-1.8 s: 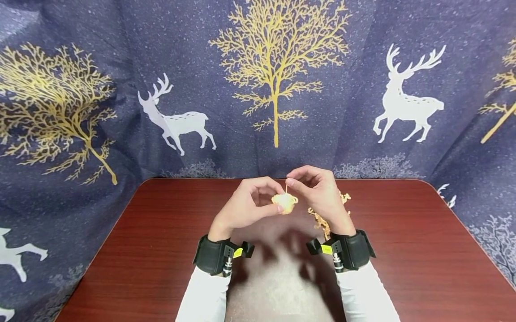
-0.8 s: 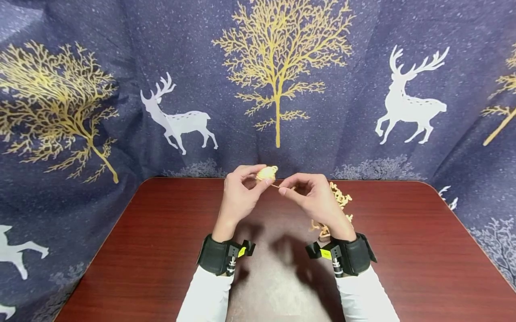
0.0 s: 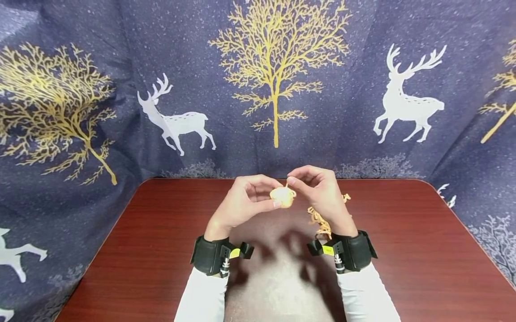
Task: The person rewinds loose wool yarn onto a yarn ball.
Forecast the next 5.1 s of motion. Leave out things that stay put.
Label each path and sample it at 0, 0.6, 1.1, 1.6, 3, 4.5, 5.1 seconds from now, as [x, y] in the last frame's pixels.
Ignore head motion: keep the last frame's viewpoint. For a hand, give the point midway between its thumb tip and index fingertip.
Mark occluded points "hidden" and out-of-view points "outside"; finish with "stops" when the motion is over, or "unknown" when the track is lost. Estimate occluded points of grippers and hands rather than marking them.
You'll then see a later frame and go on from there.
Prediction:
small yellow yarn ball: [282, 197] [265, 166] [270, 180] [285, 207] [247, 166] [284, 214] [261, 170]
loose crinkled yellow yarn: [324, 219] [335, 205] [321, 218] [320, 215] [336, 203] [320, 214] [335, 203]
left hand: [282, 197] [262, 168] [271, 180] [284, 209] [246, 167] [281, 217] [257, 170]
right hand: [288, 179] [276, 189] [289, 183] [303, 171] [279, 193] [309, 166] [279, 190]

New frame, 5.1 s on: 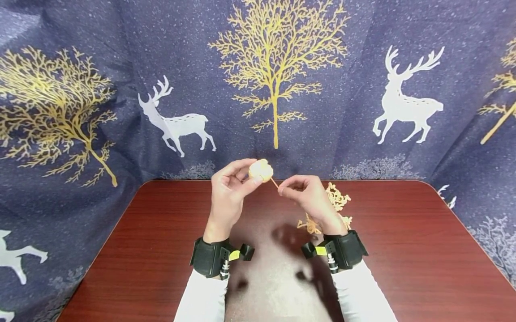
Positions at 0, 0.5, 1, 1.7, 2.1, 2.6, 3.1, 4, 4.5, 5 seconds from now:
small yellow yarn ball: [261, 171] [250, 164] [255, 171] [278, 205] [286, 213] [268, 175] [263, 172] [284, 207] [283, 192] [267, 176]
loose crinkled yellow yarn: [335, 204] [331, 204] [334, 203] [319, 216] [320, 216] [336, 202] [335, 201] [320, 218] [320, 218] [336, 200]
left hand: [257, 171] [247, 164] [253, 171] [277, 207] [284, 214] [264, 177] [261, 173] [282, 207] [278, 192] [264, 175]
right hand: [278, 191] [267, 208] [273, 200] [293, 178] [297, 173] [282, 187] [276, 194] [293, 179] [287, 183] [280, 192]

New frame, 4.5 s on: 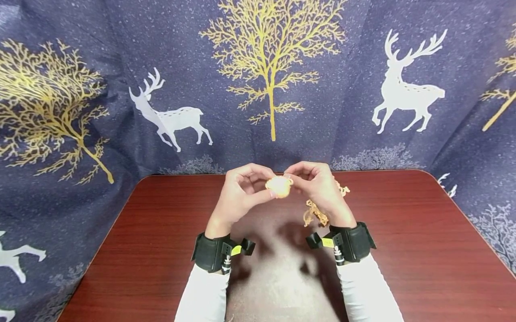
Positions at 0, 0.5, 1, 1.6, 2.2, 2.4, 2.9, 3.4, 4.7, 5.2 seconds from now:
small yellow yarn ball: [279, 186] [263, 170] [272, 191] [284, 196] [261, 163] [260, 163] [274, 185] [282, 193] [274, 189] [284, 196]
loose crinkled yellow yarn: [318, 212] [334, 193] [321, 212] [317, 211] [333, 193] [332, 194] [317, 212] stops
left hand: [274, 187] [260, 169] [274, 191] [279, 197] [256, 164] [256, 165] [273, 186] [278, 194] [276, 189] [282, 195]
right hand: [284, 177] [277, 186] [279, 186] [284, 178] [275, 184] [272, 188] [282, 179] [285, 177] [281, 178] [286, 173]

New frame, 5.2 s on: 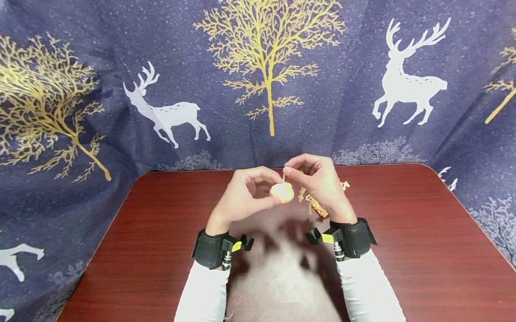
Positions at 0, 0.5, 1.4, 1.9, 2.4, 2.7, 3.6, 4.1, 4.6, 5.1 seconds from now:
small yellow yarn ball: [282, 192] [267, 165] [275, 183] [285, 192] [273, 172] [263, 161] [271, 170] [282, 187] [284, 180] [263, 160]
loose crinkled yellow yarn: [317, 205] [334, 190] [317, 206] [318, 205] [334, 190] [333, 189] [322, 205] [319, 205] [319, 204] [334, 190]
left hand: [281, 192] [265, 164] [276, 184] [284, 194] [273, 171] [261, 160] [273, 169] [285, 188] [282, 182] [260, 160]
right hand: [285, 169] [275, 178] [282, 172] [288, 166] [279, 174] [272, 178] [280, 174] [291, 165] [290, 166] [276, 179]

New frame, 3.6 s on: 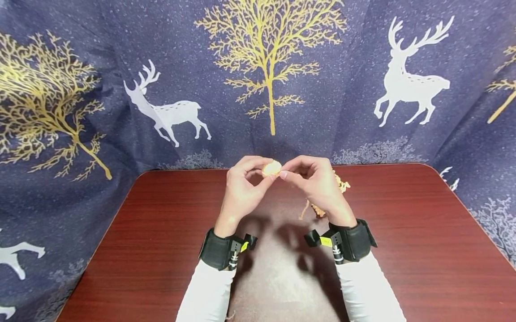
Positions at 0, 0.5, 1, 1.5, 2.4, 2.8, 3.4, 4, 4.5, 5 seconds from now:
small yellow yarn ball: [272, 169] [283, 186] [284, 180] [264, 159] [280, 180] [288, 187] [264, 160] [275, 176] [283, 192] [287, 193]
loose crinkled yellow yarn: [322, 205] [320, 204] [320, 204] [335, 190] [320, 206] [321, 204] [336, 190] [321, 207] stops
left hand: [274, 168] [286, 188] [283, 181] [260, 160] [281, 180] [286, 188] [260, 157] [276, 174] [282, 191] [282, 188]
right hand: [281, 174] [292, 165] [291, 166] [277, 178] [290, 168] [293, 165] [277, 180] [283, 176] [284, 176] [287, 171]

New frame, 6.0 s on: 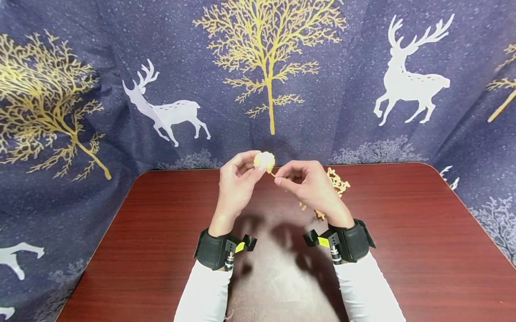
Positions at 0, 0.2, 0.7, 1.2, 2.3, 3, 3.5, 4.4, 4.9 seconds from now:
small yellow yarn ball: [264, 162] [268, 166] [283, 186] [282, 181] [271, 173] [280, 180] [261, 157] [280, 197] [252, 156]
loose crinkled yellow yarn: [335, 189] [336, 188] [320, 205] [319, 205] [321, 207] [320, 206] [334, 189] [319, 202] [331, 193]
left hand: [262, 160] [266, 164] [284, 184] [280, 175] [270, 172] [277, 180] [257, 158] [277, 196] [244, 156]
right hand: [276, 181] [278, 178] [288, 170] [288, 169] [282, 174] [285, 170] [273, 176] [293, 163] [280, 176]

